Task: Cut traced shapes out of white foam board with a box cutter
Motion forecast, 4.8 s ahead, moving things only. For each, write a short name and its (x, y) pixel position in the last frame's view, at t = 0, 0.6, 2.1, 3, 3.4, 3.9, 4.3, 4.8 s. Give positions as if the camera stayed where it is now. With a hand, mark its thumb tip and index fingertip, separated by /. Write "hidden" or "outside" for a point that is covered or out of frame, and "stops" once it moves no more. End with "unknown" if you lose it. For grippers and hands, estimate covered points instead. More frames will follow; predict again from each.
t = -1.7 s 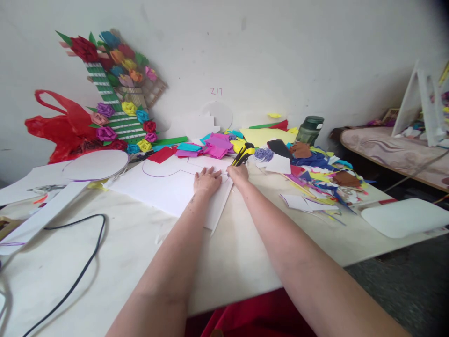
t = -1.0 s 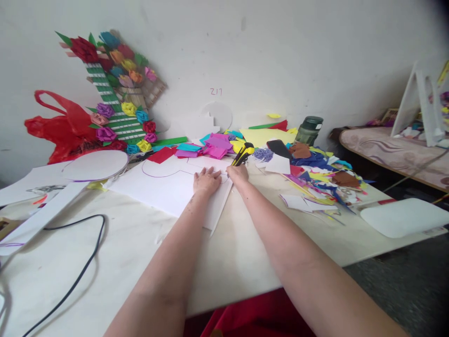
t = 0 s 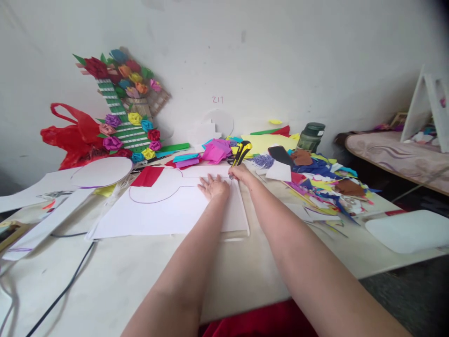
yellow and black box cutter: (239, 155) (244, 159) (245, 164) (246, 165) (245, 164) stops

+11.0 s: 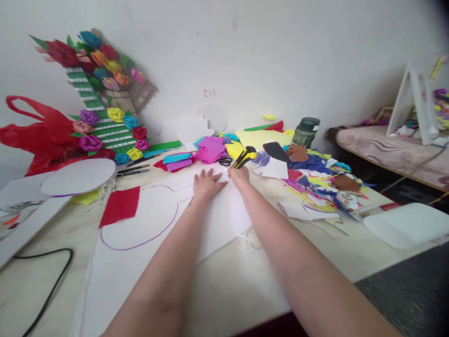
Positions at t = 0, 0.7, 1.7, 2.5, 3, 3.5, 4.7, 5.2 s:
white foam board with purple traced outline: (167, 227) (163, 229) (161, 227) (161, 227) (161, 227) (161, 227) (161, 227) (157, 227)
yellow and black box cutter: (241, 157) (240, 156) (241, 157) (242, 157) (242, 157) (242, 157) (238, 155) (231, 152)
right hand: (230, 169)/(231, 170) (228, 169)/(226, 169) (230, 170)/(227, 169) (231, 170)/(228, 169) (231, 171)/(229, 169) (230, 170)/(228, 170) (228, 168)/(226, 169) (222, 167)/(221, 167)

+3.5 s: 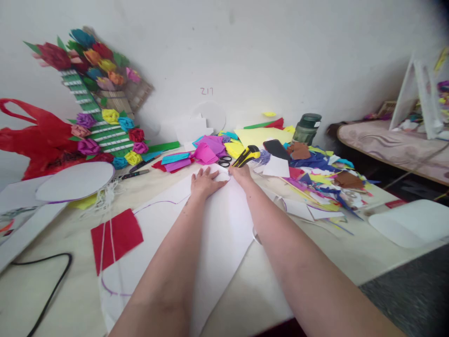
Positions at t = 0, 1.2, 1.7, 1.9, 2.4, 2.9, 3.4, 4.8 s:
yellow and black box cutter: (242, 156) (238, 154) (230, 151) (235, 155) stops
right hand: (230, 170)/(228, 169) (228, 168)/(226, 168) (221, 167)/(220, 167) (223, 167)/(222, 167) stops

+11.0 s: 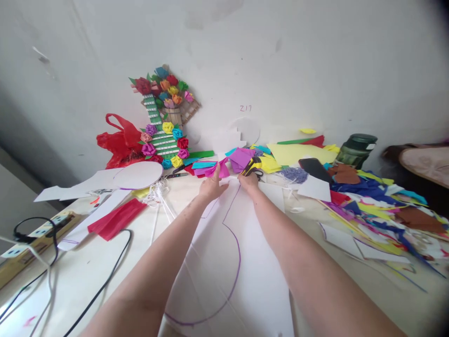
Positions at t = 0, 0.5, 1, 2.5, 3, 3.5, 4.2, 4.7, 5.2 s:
stack of pink paper pieces: (220, 168) (204, 152) (192, 169) stops
left hand: (226, 184)/(219, 167) (205, 163)/(199, 152) (223, 175)/(219, 167) (234, 189)/(229, 181) stops

